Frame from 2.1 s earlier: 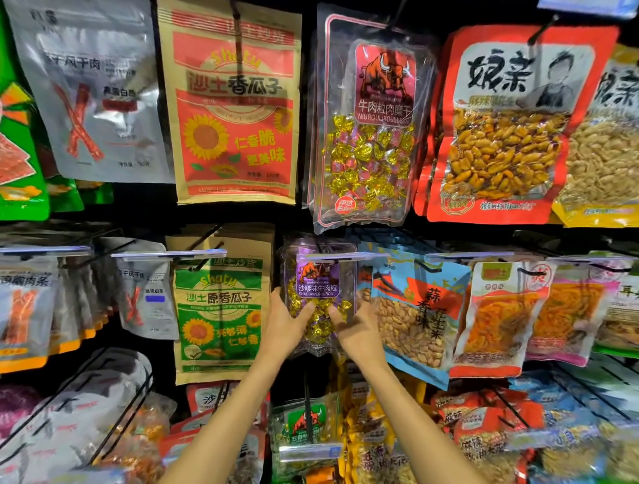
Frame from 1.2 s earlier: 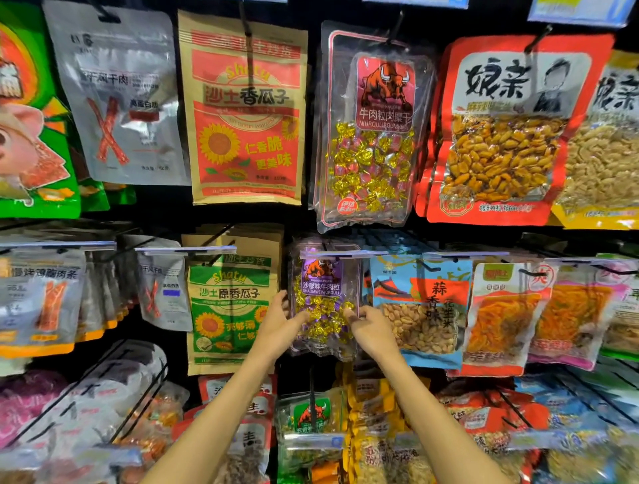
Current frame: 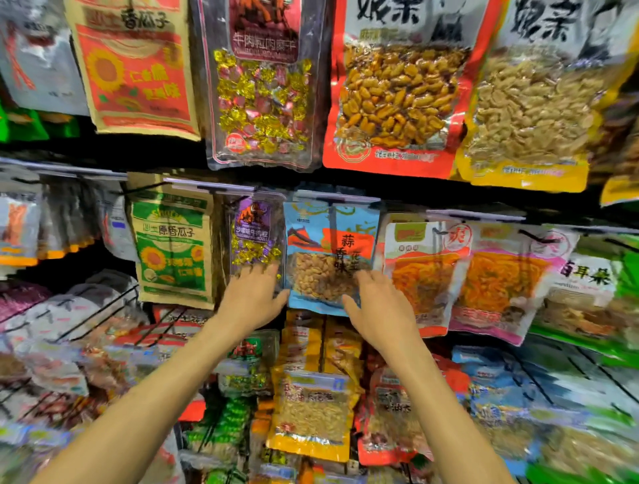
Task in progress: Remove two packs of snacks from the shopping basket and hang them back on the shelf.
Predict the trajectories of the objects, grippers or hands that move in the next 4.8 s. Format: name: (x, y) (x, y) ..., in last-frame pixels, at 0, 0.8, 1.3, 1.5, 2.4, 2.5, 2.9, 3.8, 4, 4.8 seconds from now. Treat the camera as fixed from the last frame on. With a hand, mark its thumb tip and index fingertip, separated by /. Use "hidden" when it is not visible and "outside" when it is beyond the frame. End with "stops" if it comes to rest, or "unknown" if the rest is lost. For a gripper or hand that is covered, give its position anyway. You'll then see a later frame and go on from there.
left hand: (290, 288)/(275, 260) (305, 255)/(293, 245) (310, 248)/(300, 252) (306, 253)/(292, 247) (297, 274)/(284, 254) (291, 282)/(281, 258) (302, 319)/(297, 284) (385, 328)/(368, 295) (382, 304)/(363, 275) (404, 263)/(375, 266)
right hand: (342, 289)/(357, 267) (341, 257)/(360, 254) (344, 246)/(360, 261) (341, 249)/(359, 255) (332, 287)/(348, 289) (330, 300)/(351, 297) (350, 337)/(369, 307) (446, 339)/(452, 311) (450, 323)/(456, 302) (435, 272)/(452, 266)

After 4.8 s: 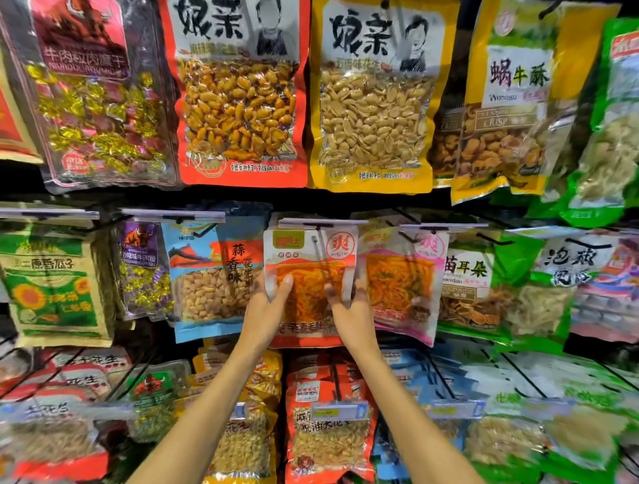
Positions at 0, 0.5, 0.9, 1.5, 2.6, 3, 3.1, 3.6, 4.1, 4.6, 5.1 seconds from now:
pink konjac snack bag: (403, 284) (403, 284) (403, 284) (403, 284) (403, 284) (397, 283) (395, 284) (392, 278) (381, 274) (381, 273) (389, 276)
left hand: (291, 275)/(275, 280) (287, 264)/(273, 263) (286, 264)/(273, 269) (279, 279)/(270, 275) (387, 320)/(362, 287) (394, 289)/(361, 273) (393, 284)/(354, 268) (378, 272)/(339, 264) (362, 260)/(347, 271) (356, 264)/(341, 274) (375, 270)/(339, 280)
right hand: (323, 281)/(350, 273) (330, 279)/(355, 272) (332, 281)/(349, 270) (334, 299)/(346, 296) (428, 339)/(436, 314) (418, 311)/(427, 303) (413, 302)/(421, 295) (423, 272)/(432, 264) (409, 260)/(411, 268) (411, 263)/(406, 275) (423, 275)/(421, 277)

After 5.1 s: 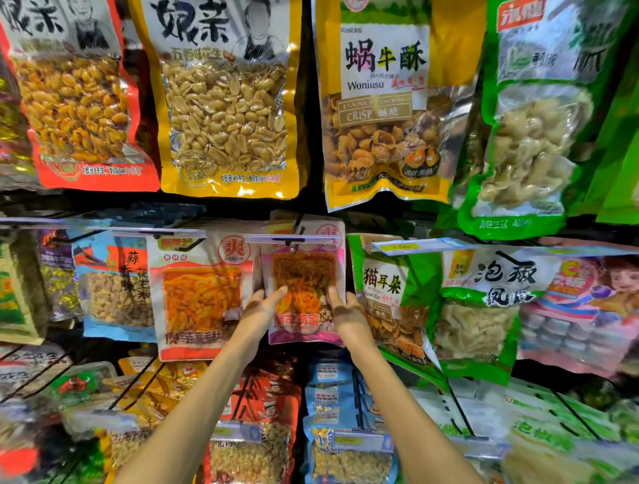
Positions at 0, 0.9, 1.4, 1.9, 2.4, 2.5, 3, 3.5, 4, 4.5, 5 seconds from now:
green cat-ear crisp bag: (392, 299) (392, 299) (392, 299) (386, 301) (381, 292) (381, 293) (376, 284) (374, 276) stops
left hand: (287, 280)/(263, 288) (287, 388)/(275, 352) (338, 400)/(326, 355) (356, 334)/(334, 330) (356, 304)/(329, 291) (361, 305)/(338, 295) (359, 288)/(341, 291) (358, 275)/(344, 284) (355, 279)/(340, 283) (347, 294)/(325, 286) (356, 334)/(344, 302)
right hand: (334, 288)/(345, 289) (340, 393)/(363, 369) (394, 401)/(419, 375) (420, 339)/(438, 326) (410, 311)/(412, 304) (413, 310)/(411, 304) (390, 290)/(395, 297) (396, 287)/(393, 295) (391, 284)/(393, 292) (391, 304)/(406, 290) (408, 343)/(416, 317)

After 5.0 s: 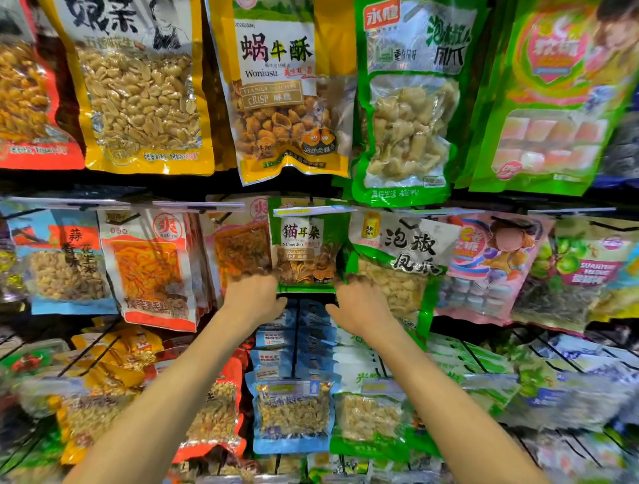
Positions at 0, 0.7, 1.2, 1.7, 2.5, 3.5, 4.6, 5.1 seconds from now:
small green pickled chicken feet bag: (397, 271) (397, 271) (392, 275) (387, 277) (381, 272) (380, 265) (372, 264) (372, 264)
left hand: (284, 296)/(276, 270) (360, 313)/(341, 294) (362, 289)/(339, 303) (370, 277)/(365, 276) (364, 262)/(338, 260) (358, 294)/(340, 277) (481, 303)/(456, 286) (457, 279)/(437, 263)
right hand: (327, 301)/(338, 281) (419, 312)/(423, 287) (422, 297)/(433, 286) (414, 288)/(423, 286) (395, 293)/(407, 261) (420, 298)/(428, 280) (529, 305)/(527, 281) (516, 285)/(525, 267)

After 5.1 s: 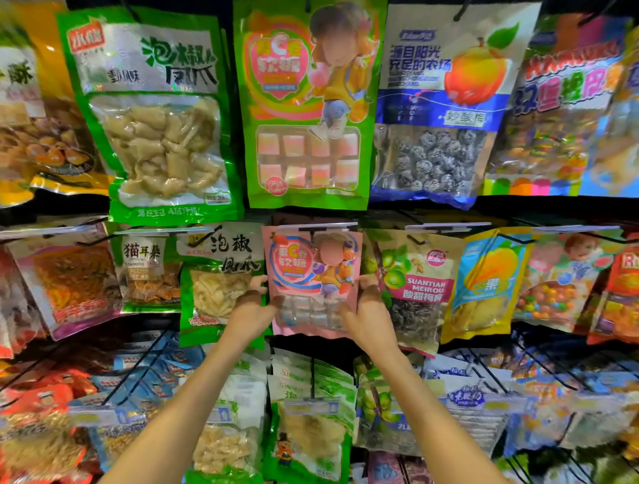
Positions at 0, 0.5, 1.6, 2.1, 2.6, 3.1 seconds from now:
pink soft candy bag: (313, 280) (316, 279) (315, 273) (315, 275) (312, 268) (311, 267)
left hand: (282, 296)/(271, 280) (295, 289)/(281, 290) (291, 288)/(285, 290) (291, 290)/(280, 273) (293, 310)/(284, 295) (333, 335)/(316, 314)
right hand: (340, 302)/(358, 283) (334, 294)/(336, 294) (332, 274)/(339, 289) (336, 292)/(349, 305) (337, 319)/(348, 315) (386, 341)/(390, 322)

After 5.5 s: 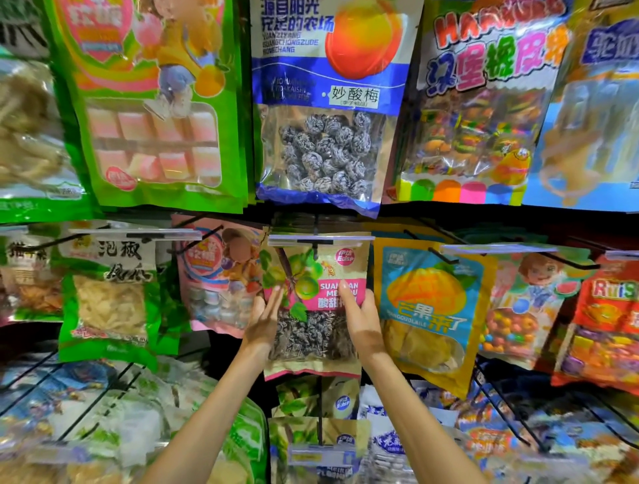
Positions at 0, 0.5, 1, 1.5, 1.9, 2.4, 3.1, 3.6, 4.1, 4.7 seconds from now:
yellow-and-blue dried mango bag: (429, 311) (429, 311) (429, 311) (429, 311) (429, 311) (429, 311) (423, 311) (416, 305) (409, 297) (407, 295)
right hand: (340, 284)/(346, 286) (337, 289)/(339, 289) (338, 293)/(339, 296) (350, 340)/(361, 317) (408, 394)/(419, 354) (487, 414)/(486, 369) (449, 319)/(455, 307) (442, 304)/(436, 303) (434, 287)/(442, 290) (430, 290)/(436, 313)

